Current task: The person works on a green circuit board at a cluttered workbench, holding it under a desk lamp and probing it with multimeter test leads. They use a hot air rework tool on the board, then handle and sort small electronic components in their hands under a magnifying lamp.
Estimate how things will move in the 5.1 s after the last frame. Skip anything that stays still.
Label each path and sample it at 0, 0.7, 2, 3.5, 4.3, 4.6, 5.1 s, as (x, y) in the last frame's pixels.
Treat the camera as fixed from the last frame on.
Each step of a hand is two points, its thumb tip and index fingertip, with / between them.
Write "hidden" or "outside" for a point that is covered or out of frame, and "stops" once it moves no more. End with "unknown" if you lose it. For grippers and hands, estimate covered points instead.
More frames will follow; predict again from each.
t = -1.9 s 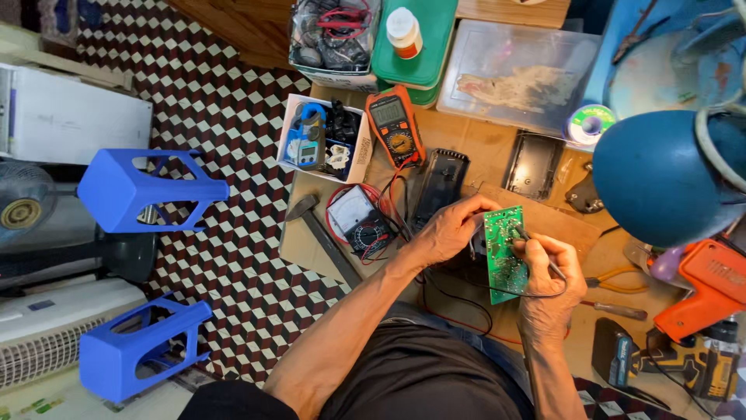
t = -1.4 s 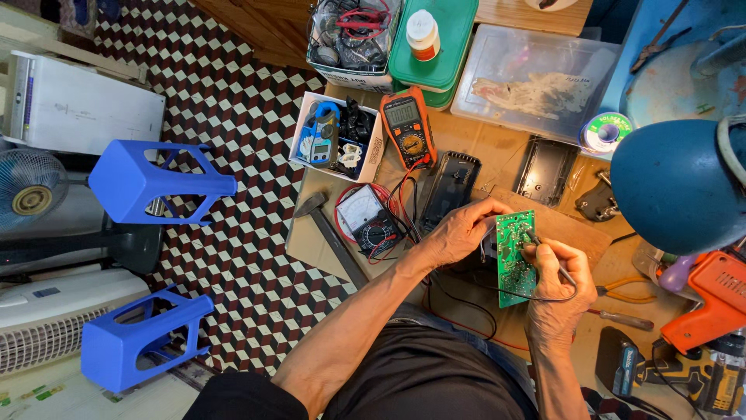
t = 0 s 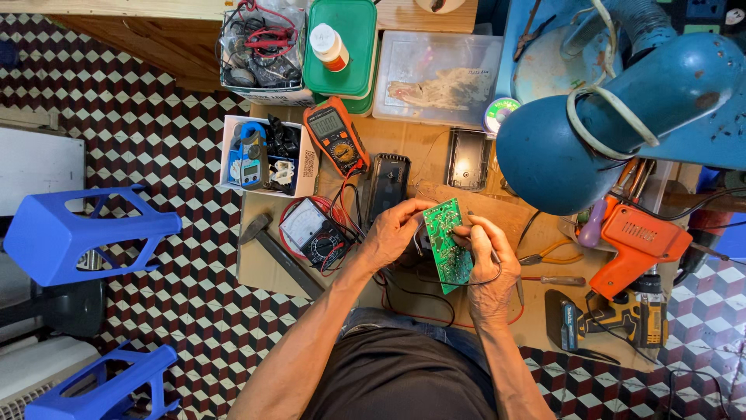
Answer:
green circuit board: (449, 245) (442, 242) (437, 246) (450, 232) stops
black multimeter test probe: (485, 246) hidden (393, 233) hidden hidden hidden hidden
red multimeter test probe: hidden (406, 216) (426, 246) (508, 241) (487, 217) (478, 222) (481, 219)
left hand: (424, 215)/(433, 208) (416, 217)/(412, 206) (387, 198)/(397, 205) (428, 205)/(421, 215) (401, 195)/(414, 200) (424, 190)/(439, 193) (429, 188)/(444, 189)
right hand: (478, 230)/(472, 218) (437, 248)/(443, 220) (428, 259)/(424, 232) (499, 229)/(508, 217) (477, 210)/(477, 206) (468, 217)/(470, 210) (470, 215)/(470, 206)

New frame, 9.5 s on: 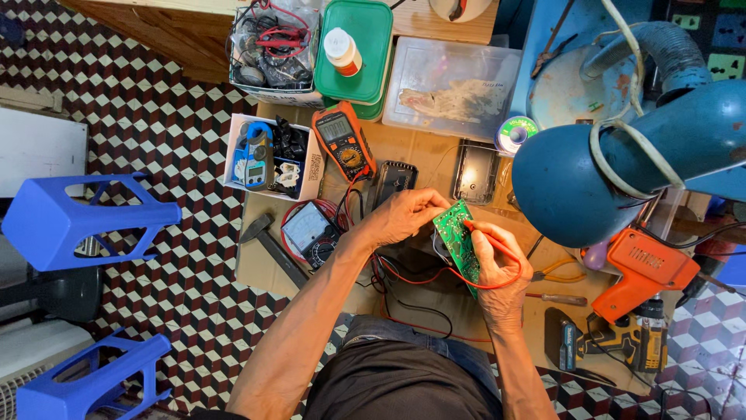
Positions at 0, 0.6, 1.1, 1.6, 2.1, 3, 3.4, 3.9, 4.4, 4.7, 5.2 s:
green circuit board: (459, 245) (461, 243) (461, 245) (460, 247) (458, 248) (466, 252) (473, 254) (465, 252) (468, 262) (470, 262) (496, 282)
red multimeter test probe: (487, 238) (492, 235) (495, 239) (493, 241) (492, 245) (518, 369) (520, 354) (523, 335) hidden hidden hidden
left hand: (443, 210)/(449, 212) (443, 208)/(450, 212) (441, 210)/(449, 214) (443, 213)/(452, 216) (437, 210)/(450, 215) (445, 223)/(450, 223) (453, 221)/(459, 219) (439, 210)/(459, 218) (456, 229)/(463, 228) (462, 230)/(466, 231) (491, 275)/(490, 268)
right hand: (478, 235)/(477, 226) (481, 233)/(479, 224) (483, 235)/(482, 227) (480, 237)/(481, 229) (479, 240)/(479, 230) (503, 349)/(506, 329) (511, 330)/(525, 305) (450, 281)/(494, 242) (453, 292)/(489, 249) (454, 291)/(492, 249) (461, 304)/(523, 260)

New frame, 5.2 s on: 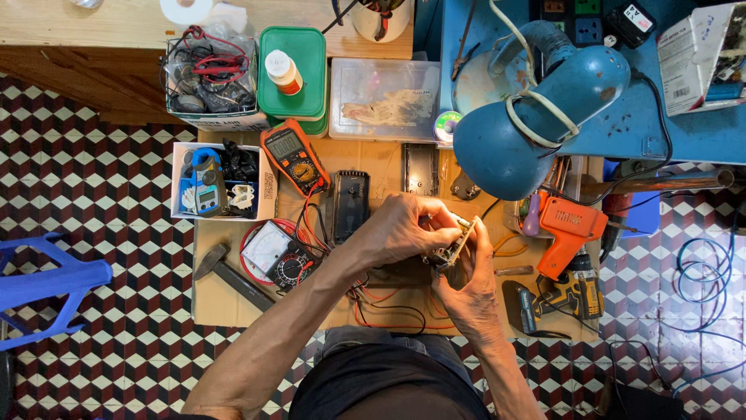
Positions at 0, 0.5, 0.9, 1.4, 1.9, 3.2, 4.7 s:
green circuit board: (458, 244) (463, 249) (467, 251) (455, 246) (451, 246) (405, 219) (398, 217)
left hand: (453, 235)/(451, 231) (462, 241)/(457, 236) (468, 242)/(459, 237) (449, 238)/(446, 230) (446, 240)/(443, 232) (389, 199)/(398, 199) (384, 195)/(382, 204)
right hand: (433, 273)/(476, 222) (427, 274)/(460, 231) (426, 278)/(457, 234) (425, 276)/(455, 223) (423, 279)/(451, 224) (409, 252)/(421, 195) (401, 249)/(419, 194)

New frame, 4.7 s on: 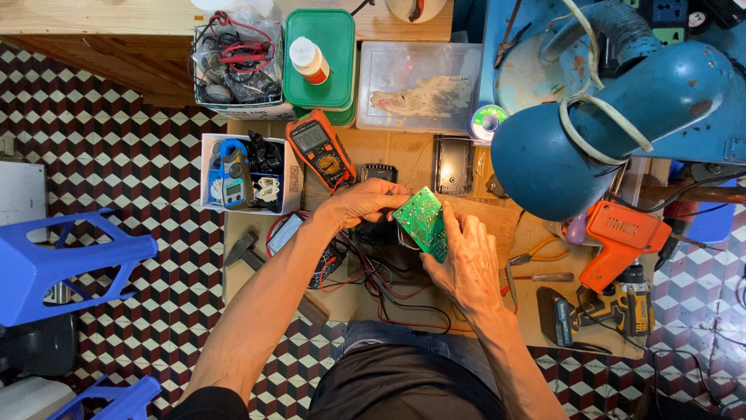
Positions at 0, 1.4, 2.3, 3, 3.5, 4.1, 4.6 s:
green circuit board: (424, 224) (431, 236) (438, 242) (437, 242) (437, 241) (438, 242) (428, 242)
orange soldering gun: hidden (674, 351) (729, 253) (671, 205) (685, 211) (677, 213) (487, 301)
right hand: (426, 259)/(449, 202) (602, 323)/(623, 310) (659, 225)/(659, 228) (621, 197)/(652, 185) (626, 194)/(628, 198) (623, 195)/(652, 182) (443, 300)/(447, 306)

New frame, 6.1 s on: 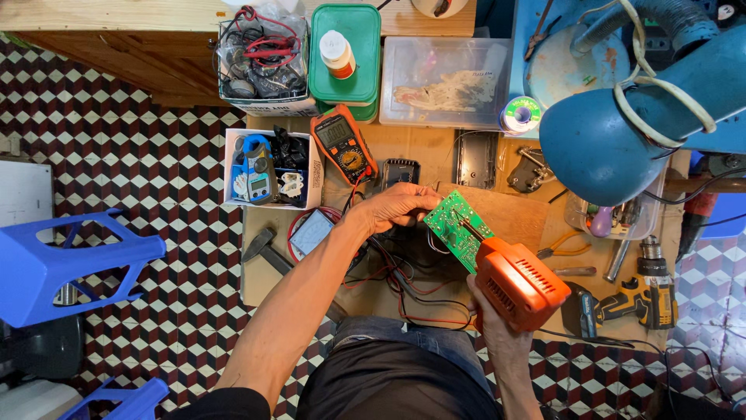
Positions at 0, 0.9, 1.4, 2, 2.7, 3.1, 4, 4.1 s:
orange soldering gun: (518, 282) (515, 281) (510, 284) (508, 283) (509, 283) (510, 289) (506, 299) (513, 299)
right hand: (471, 288)/(475, 293) (470, 283)/(472, 282) (462, 290)/(467, 278) (464, 286)/(487, 265) (474, 296)/(471, 281) (485, 310)/(475, 295) (490, 316)/(489, 306) (494, 317)/(487, 302)

